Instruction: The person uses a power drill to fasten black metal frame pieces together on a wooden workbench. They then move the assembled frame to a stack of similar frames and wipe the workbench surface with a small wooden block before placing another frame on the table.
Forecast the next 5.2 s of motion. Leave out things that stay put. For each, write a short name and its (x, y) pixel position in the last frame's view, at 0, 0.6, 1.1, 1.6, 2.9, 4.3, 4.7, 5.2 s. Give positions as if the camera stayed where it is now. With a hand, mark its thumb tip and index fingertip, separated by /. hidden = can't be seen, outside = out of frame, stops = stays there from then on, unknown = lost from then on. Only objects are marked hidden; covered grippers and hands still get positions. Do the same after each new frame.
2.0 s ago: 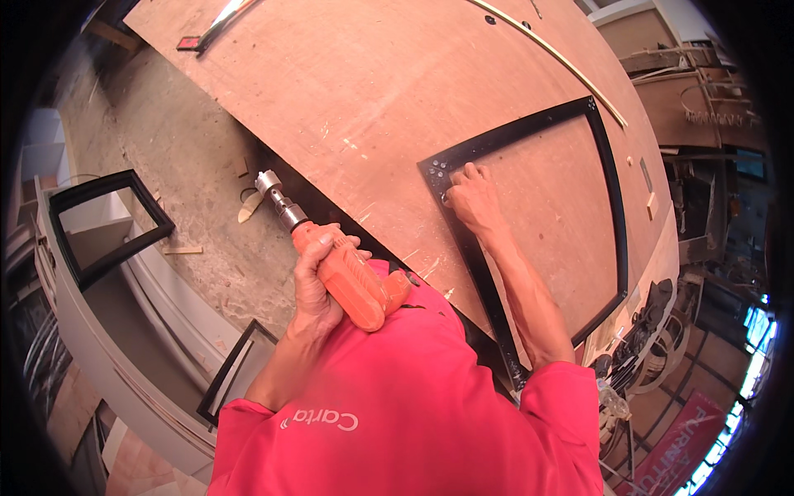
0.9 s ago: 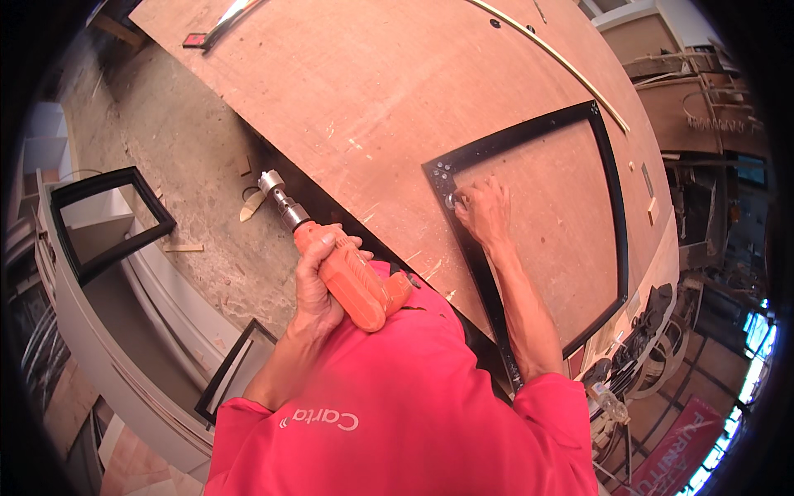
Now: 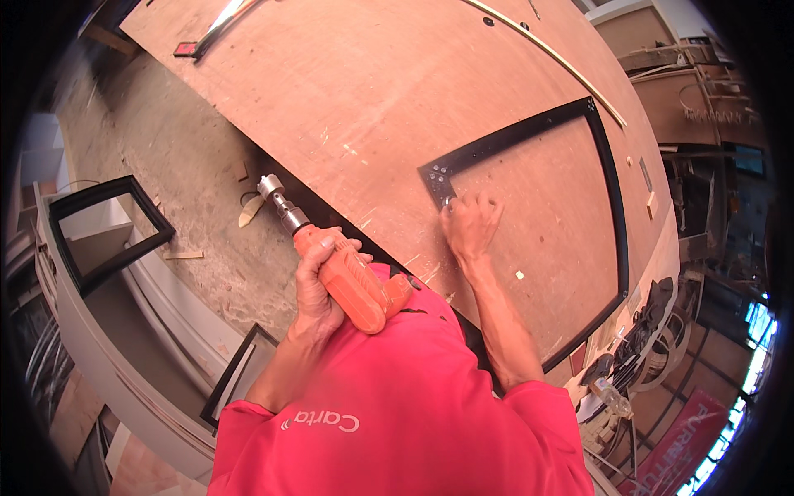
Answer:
orange power drill: (344, 273) (342, 265) (330, 261) (336, 254) (292, 81) stops
large black rectangular metal frame: (536, 231) (536, 231) (536, 231) (536, 231) (536, 231) (517, 230) (563, 240) (631, 269)
small round metal disc: (449, 203) (451, 208) (509, 83) (500, 38) stops
left hand: (327, 238)/(338, 230) (329, 230)/(342, 224) (314, 227)/(327, 220) (327, 218)/(338, 218) (313, 78)/(285, 58) (476, 305)/(456, 297) (487, 300)/(470, 291) (490, 298)/(478, 275)
right hand: (448, 211)/(454, 207) (455, 210)/(459, 210) (520, 94)/(521, 99) (400, 285)/(388, 249) (433, 355)/(425, 352) (607, 216)/(616, 210) (684, 255)/(697, 246) unknown

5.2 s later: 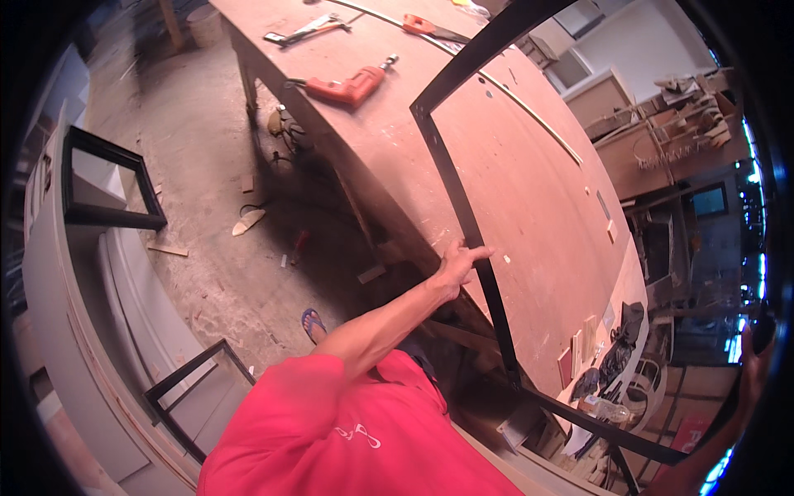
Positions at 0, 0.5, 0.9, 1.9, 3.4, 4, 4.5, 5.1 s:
large black rectangular metal frame: (595, 217) (528, 197) (466, 105) (130, 86) (151, 111) (174, 32) (124, 74) (145, 85)
left hand: (489, 250)/(474, 246) (224, 95)/(242, 81) (82, 64)/(108, 51) unknown

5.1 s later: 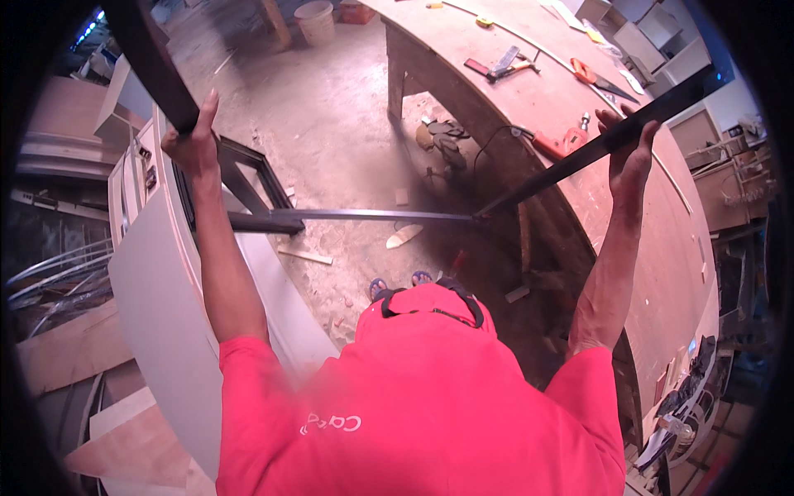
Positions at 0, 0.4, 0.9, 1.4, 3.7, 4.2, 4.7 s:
large black rectangular metal frame: (403, 105) (416, 103) (431, 68) (392, 77) (208, 64) (294, 17) outside
left hand: (211, 91)/(207, 111) (198, 33)/(185, 60) unknown
right hand: (660, 126)/(618, 102) (680, 185)/(646, 136) (603, 188)/(567, 157) (462, 179)/(441, 183) outside outside outside

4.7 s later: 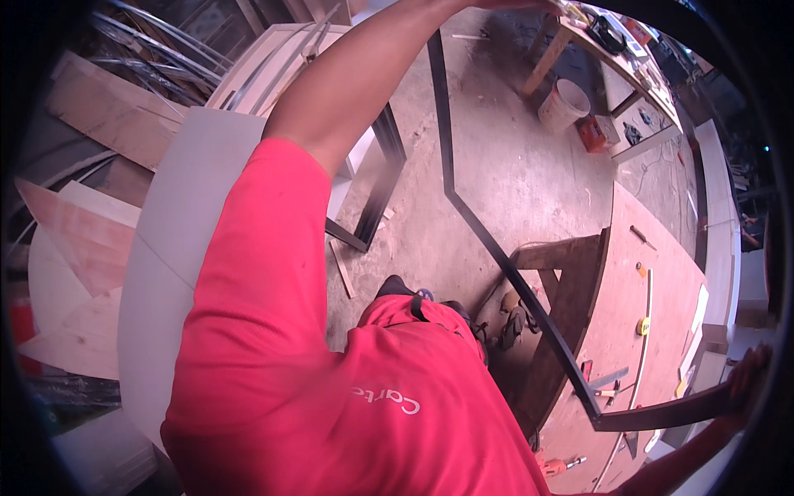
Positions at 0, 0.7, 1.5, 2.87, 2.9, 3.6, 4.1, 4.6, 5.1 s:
large black rectangular metal frame: (602, 205) (482, 198) (400, 193) (362, 187) (362, 187) (369, 164) (369, 164) hidden hidden
left hand: (561, 21)/outside (416, 325)/(400, 285) (351, 266)/(342, 259) (310, 250)/(308, 252) (309, 248)/(307, 251) (299, 237)/(297, 231) outside outside unknown

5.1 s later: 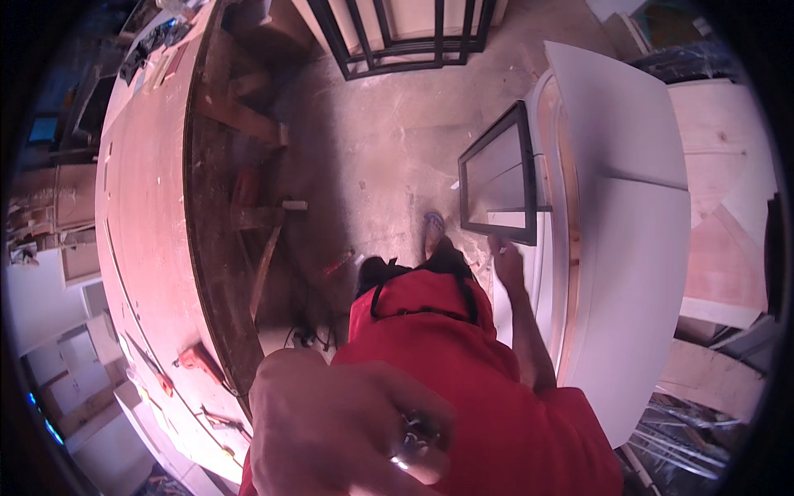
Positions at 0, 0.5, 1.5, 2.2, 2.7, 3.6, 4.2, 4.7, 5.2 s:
narrow black rectangular metal frame: (498, 177) (499, 183) (498, 178) (477, 83) (440, 78) (427, 82) (411, 83) (382, 74) (337, 18)
right hand: (488, 240)/(495, 239) (518, 206)/(539, 193) (520, 162)/(533, 166) outside/(570, 25) outside outside outside outside unknown

